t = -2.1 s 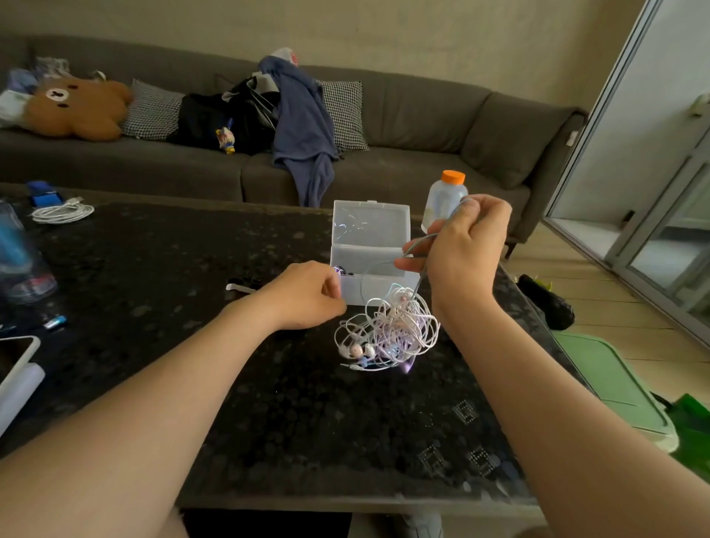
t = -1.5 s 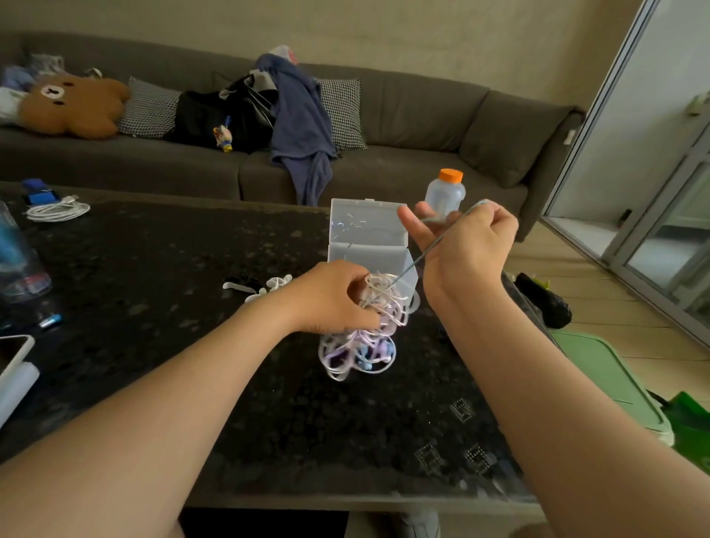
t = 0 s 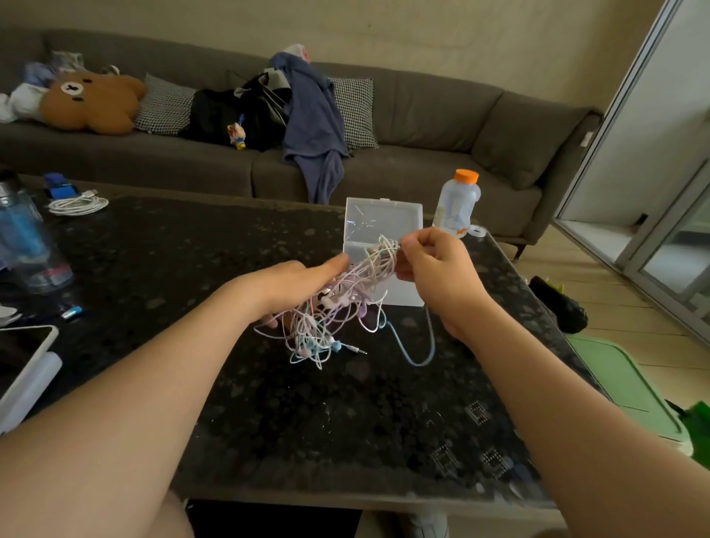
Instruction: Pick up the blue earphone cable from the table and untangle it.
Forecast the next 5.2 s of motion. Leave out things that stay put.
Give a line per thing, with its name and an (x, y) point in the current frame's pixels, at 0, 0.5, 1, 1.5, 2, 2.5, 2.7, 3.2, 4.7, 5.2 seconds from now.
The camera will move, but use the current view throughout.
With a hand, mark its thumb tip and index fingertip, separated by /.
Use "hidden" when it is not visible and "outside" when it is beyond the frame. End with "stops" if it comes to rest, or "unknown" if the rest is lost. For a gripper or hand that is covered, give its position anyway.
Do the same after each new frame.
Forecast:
light blue earphone cable: (397, 342) (398, 340) (399, 334) (394, 340) (382, 346) (398, 340) (409, 333) (399, 340) (407, 332) (409, 330)
tangled bundle of white and purple earphones: (338, 302) (351, 322) (348, 317) (346, 321) (345, 329) (354, 326) (356, 330) (353, 340) (350, 339) (347, 336)
left hand: (356, 253)/(324, 291) (375, 270)/(367, 280) (368, 274)/(363, 262) (380, 253)/(376, 274) (351, 262)/(342, 282) (358, 268)/(369, 279) (371, 282)/(372, 288) (369, 271)/(360, 286) (361, 293)/(355, 300) (352, 270)/(358, 285)
right hand: (409, 240)/(401, 247) (396, 244)/(394, 246) (391, 252)/(379, 265) (389, 259)/(377, 263) (361, 284)/(356, 284) (395, 273)/(376, 270) (389, 263)/(382, 272) (374, 278)/(367, 280) (375, 288)/(358, 287) (363, 283)/(361, 287)

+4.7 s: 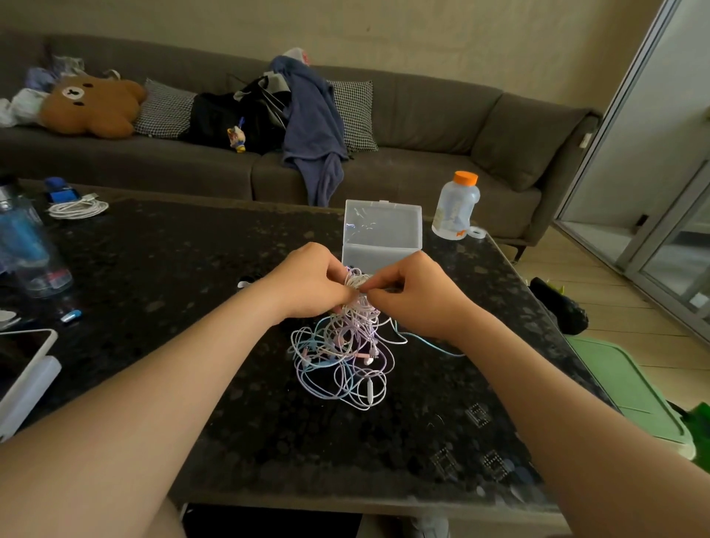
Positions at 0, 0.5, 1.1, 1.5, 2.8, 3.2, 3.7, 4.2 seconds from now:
light blue earphone cable: (406, 334) (408, 332) (383, 304) (438, 351) (386, 302) (337, 338) (365, 257) (371, 223)
tangled bundle of white and purple earphones: (349, 342) (346, 339) (321, 321) (342, 352) (364, 418) (364, 418) (364, 418) (369, 408)
left hand: (360, 295)/(354, 302) (351, 272)/(357, 287) (320, 259)/(326, 265) (365, 296)/(373, 312) (317, 341)/(337, 349) (315, 358)/(320, 338) (342, 276)/(347, 294) (342, 234)/(356, 243)
right hand: (374, 290)/(358, 290) (362, 285)/(360, 289) (425, 330)/(436, 316) (405, 312)/(397, 294) (360, 348)/(333, 318) (353, 327)/(345, 305) (410, 244)/(419, 248) (341, 300)/(360, 319)

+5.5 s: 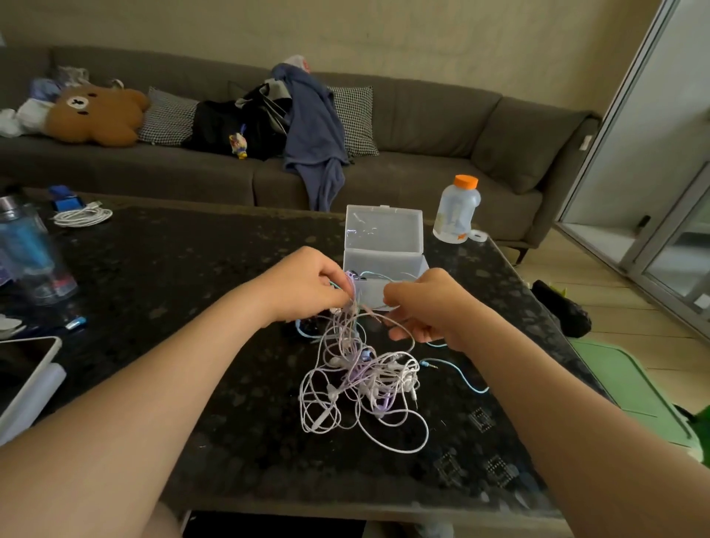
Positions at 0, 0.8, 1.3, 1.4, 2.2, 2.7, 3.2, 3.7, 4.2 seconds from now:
light blue earphone cable: (372, 277) (360, 256) (374, 190) (381, 249) (337, 248) (355, 258) (350, 262) (330, 237) (345, 247)
tangled bundle of white and purple earphones: (366, 379) (356, 376) (360, 370) (363, 370) (368, 371) (378, 368) stops
left hand: (350, 298)/(355, 300) (350, 230)/(353, 235) (353, 216)/(341, 228) (380, 251)/(359, 240) (342, 216)/(347, 223) (371, 270)/(375, 264) (376, 250)/(384, 248) (325, 220)/(332, 228) (359, 240)/(370, 250)
right hand: (391, 301)/(397, 297) (355, 296)/(349, 299) (386, 254)/(378, 271) (393, 228)/(381, 251) (362, 301)/(365, 318) (382, 230)/(378, 237) (383, 244)/(375, 228) (383, 289)/(380, 310) (377, 255)/(375, 282)

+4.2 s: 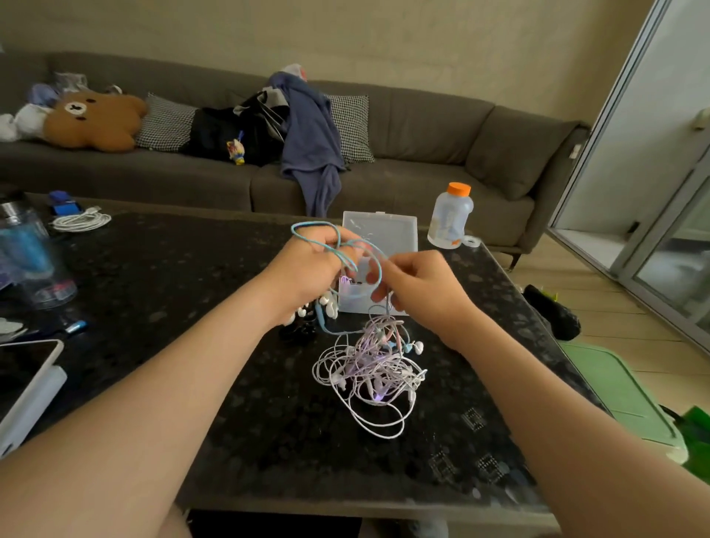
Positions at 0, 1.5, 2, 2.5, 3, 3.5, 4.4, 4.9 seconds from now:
light blue earphone cable: (342, 253) (324, 244) (322, 246) (325, 246) (326, 245) (317, 246) (327, 250) (316, 353)
tangled bundle of white and purple earphones: (372, 368) (372, 365) (372, 370) (374, 369) (372, 374) (380, 377) (396, 375) (408, 370)
left hand: (356, 246)/(366, 256) (322, 222)/(344, 234) (316, 223)/(341, 237) (319, 216)/(348, 236) (317, 214)/(348, 234) (306, 206)/(345, 228) (323, 228)/(335, 245) (319, 372)/(319, 314)
right hand: (372, 260)/(371, 286) (374, 307)/(374, 297) (389, 312)/(373, 307) (372, 297)/(357, 305) (355, 336)/(355, 328) (379, 328)/(360, 316) (397, 315)/(387, 283) (420, 296)/(393, 269)

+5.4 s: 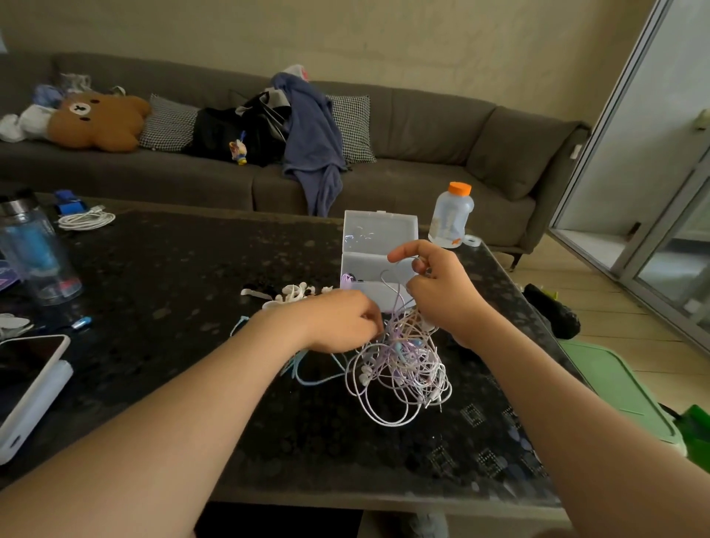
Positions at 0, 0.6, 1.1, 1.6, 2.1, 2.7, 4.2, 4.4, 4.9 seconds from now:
light blue earphone cable: (305, 364) (295, 356) (328, 316) (340, 277) (338, 312) (344, 291) (354, 237) (356, 238) (344, 221)
tangled bundle of white and purple earphones: (403, 364) (394, 359) (371, 355) (375, 340) (372, 353) (372, 351) (346, 347) stops
left hand: (369, 325)/(381, 334) (383, 310)/(379, 308) (341, 252)/(352, 263) (323, 226)/(337, 233) (361, 263)/(333, 241) (358, 272)/(325, 236) (346, 239)/(326, 237) (337, 237)/(328, 245) (304, 216)/(321, 237)
right hand: (421, 287)/(392, 260) (425, 285)/(398, 266) (400, 338)/(385, 306) (408, 293)/(398, 260) (396, 291)/(386, 303) (387, 293)/(380, 308) (423, 225)/(418, 250) (430, 218)/(418, 235) (369, 255)/(385, 274)

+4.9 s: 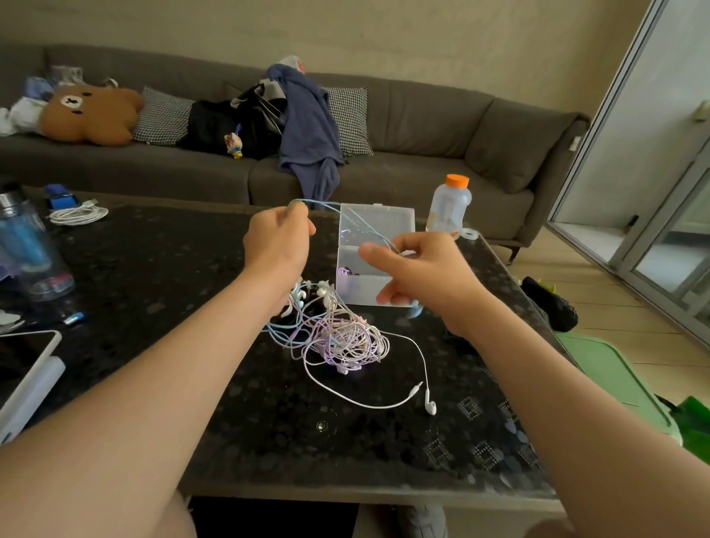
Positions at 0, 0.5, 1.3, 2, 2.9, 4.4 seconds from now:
light blue earphone cable: (338, 213) (313, 262) (327, 249) (329, 258) (310, 309) (346, 354)
tangled bundle of white and purple earphones: (342, 338) (325, 330) (397, 333) (388, 350) (398, 332) (395, 337)
left hand: (297, 208)/(315, 229) (305, 208)/(313, 225) (268, 165)/(277, 215) (307, 155)/(327, 215) (326, 199)/(345, 283) (348, 274)/(368, 266)
right hand: (363, 248)/(380, 267) (326, 352)/(322, 281) (417, 302)/(415, 285) (356, 327)/(349, 289) (419, 252)/(419, 281) (361, 253)/(337, 254)

